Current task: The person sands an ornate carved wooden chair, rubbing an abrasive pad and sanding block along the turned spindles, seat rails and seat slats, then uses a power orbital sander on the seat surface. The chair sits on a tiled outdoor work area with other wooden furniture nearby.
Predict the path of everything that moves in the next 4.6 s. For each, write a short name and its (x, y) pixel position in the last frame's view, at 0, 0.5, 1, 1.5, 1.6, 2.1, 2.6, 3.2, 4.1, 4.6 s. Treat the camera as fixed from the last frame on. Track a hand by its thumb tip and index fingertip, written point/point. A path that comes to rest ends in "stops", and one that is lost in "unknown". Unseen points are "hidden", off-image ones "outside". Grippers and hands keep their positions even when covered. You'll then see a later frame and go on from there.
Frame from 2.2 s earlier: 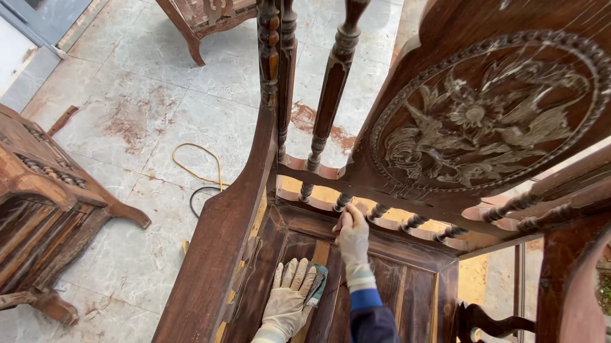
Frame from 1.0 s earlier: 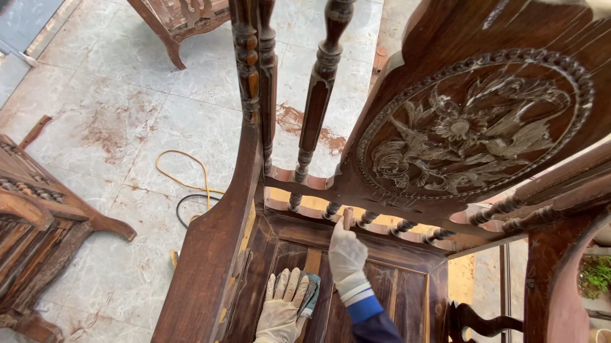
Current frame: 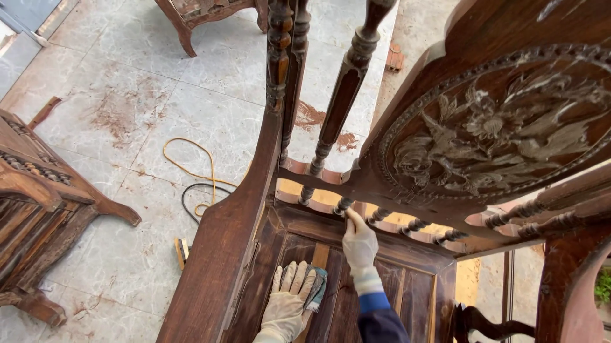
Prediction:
brown sanding block: (358, 211) (358, 211) (366, 207) (322, 212) (330, 199) (323, 196) (329, 200) stops
right hand: (349, 218)/(346, 208) (346, 217)/(345, 209) (359, 218)/(359, 208) (314, 229)/(316, 212) (316, 207)/(318, 195) (313, 199)/(313, 190) (322, 215)/(323, 209) (321, 201)/(324, 207) (311, 208)/(312, 199) (319, 222)/(321, 203)

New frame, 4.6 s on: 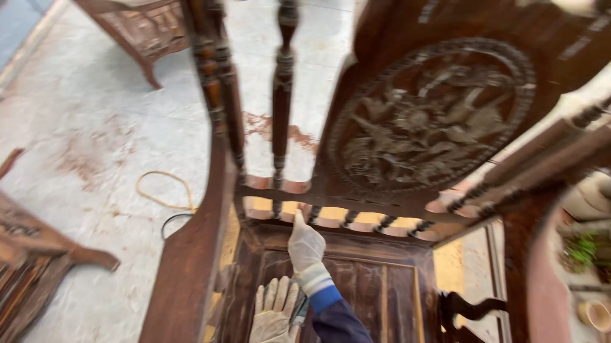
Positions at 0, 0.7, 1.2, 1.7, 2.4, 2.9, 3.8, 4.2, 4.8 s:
brown sanding block: (305, 212) (367, 218) (369, 227) (367, 221) (372, 224) (375, 219) (404, 243) (399, 228) (403, 233)
blue-green abrasive pad: (300, 307) (300, 298) (301, 296) (301, 298) (300, 297) (298, 294) stops
left hand: (301, 321)/(293, 283) (299, 314)/(294, 280) (301, 311)/(296, 280) (300, 311)/(295, 280) (300, 311)/(295, 278) (296, 311)/(294, 274) (300, 311)/(296, 278) (295, 307)/(293, 270) (297, 305)/(294, 274)
right hand: (300, 233)/(300, 214) (360, 220)/(357, 216) (361, 235)/(357, 225) (361, 226)/(356, 220) (362, 229)/(360, 219) (373, 230)/(373, 214) (401, 250)/(405, 230) (393, 235)/(388, 223) (394, 236)/(392, 224)

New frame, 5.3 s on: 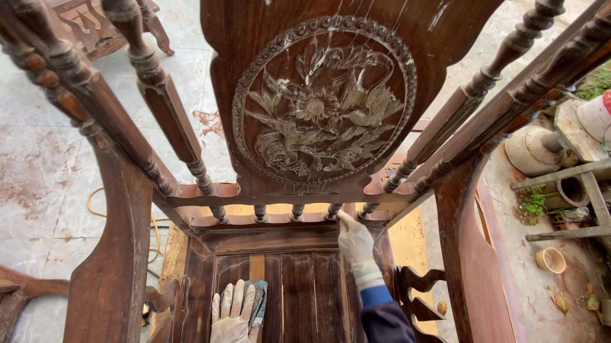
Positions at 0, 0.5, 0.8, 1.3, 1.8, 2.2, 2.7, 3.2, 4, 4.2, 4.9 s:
brown sanding block: (348, 212) (348, 218) (349, 212) (354, 218) (375, 255) (383, 210) (381, 215) (382, 208) (380, 211) (380, 209) (385, 210)
right hand: (342, 219)/(338, 212) (343, 232)/(338, 221) (347, 228)/(340, 213) (352, 230)/(354, 209) (362, 264)/(358, 256) (375, 217)/(371, 211) (373, 224)/(373, 213) (372, 211)/(368, 207) (369, 215)/(366, 211) (370, 213)/(366, 210) (377, 222)/(375, 212)

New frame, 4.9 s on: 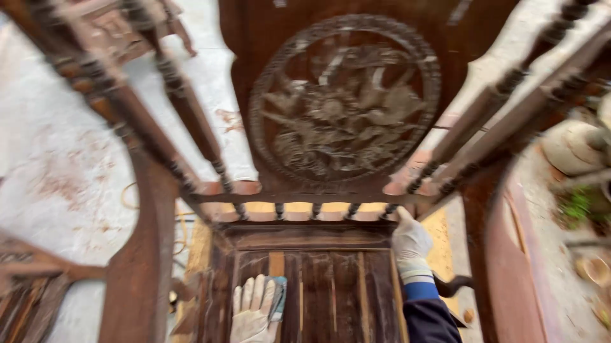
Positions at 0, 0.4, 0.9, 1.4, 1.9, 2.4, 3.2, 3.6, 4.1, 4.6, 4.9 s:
brown sanding block: (407, 209) (388, 250) (396, 247) (393, 249) (390, 250) (391, 253) stops
blue-green abrasive pad: (278, 297) (256, 265) (285, 216) (286, 216) (270, 221) (274, 214) (272, 216) (278, 219) (276, 212) (273, 213) (271, 210)
left hand: (277, 317)/(271, 279) (265, 275)/(249, 256) (281, 224)/(276, 201) (286, 224)/(278, 204) (280, 223)/(274, 222) (277, 217)/(269, 213) (280, 224)/(271, 221) (283, 226)/(263, 220) (278, 219)/(277, 215) stops
right hand: (399, 221)/(396, 211) (379, 257)/(381, 246) (387, 257)/(387, 244) (385, 256)/(385, 246) (381, 260)/(382, 247) (382, 260)/(382, 247) stops

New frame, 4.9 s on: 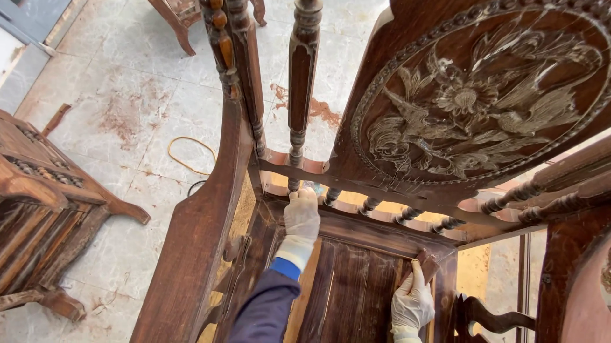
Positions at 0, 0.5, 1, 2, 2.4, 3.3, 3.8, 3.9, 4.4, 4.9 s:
blue-green abrasive pad: (312, 189) (318, 198) (316, 200) (313, 195) (311, 191) (319, 201) (318, 200) (320, 200) (346, 202) (347, 198)
left hand: (318, 201)/(314, 198) (320, 199)/(318, 194) (322, 199)/(319, 199) (306, 206)/(306, 198) (309, 208)/(309, 204) (324, 206)/(320, 201) (324, 199)/(321, 195) (324, 204)/(320, 199) (346, 217)/(344, 213) (342, 208)/(340, 206)

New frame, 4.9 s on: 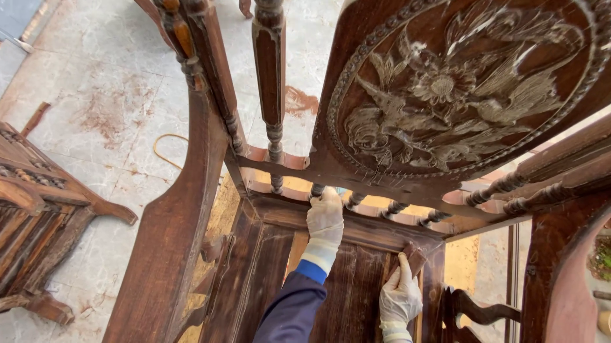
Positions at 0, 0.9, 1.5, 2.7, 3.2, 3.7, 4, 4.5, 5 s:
brown sanding block: (413, 258) (412, 257) (412, 257) (411, 254) (410, 256) (411, 256) (349, 251) (328, 199) (323, 203)
blue-green abrasive pad: (334, 191) (342, 201) (339, 195) (263, 172) (259, 174) (275, 222) (287, 251) stops
left hand: (330, 202)/(327, 200) (343, 215)/(340, 207) (343, 206)/(341, 207) (267, 182)/(265, 182) (264, 185)/(261, 186) (275, 228)/(275, 225) (280, 268)/(282, 251) stops
right hand: (399, 267)/(403, 254) (400, 265)/(402, 253) (399, 264)/(402, 252) (399, 261)/(401, 249) (397, 263)/(401, 250) (397, 264)/(401, 251) (344, 262)/(347, 243) (322, 209)/(321, 190) (316, 210)/(315, 192)

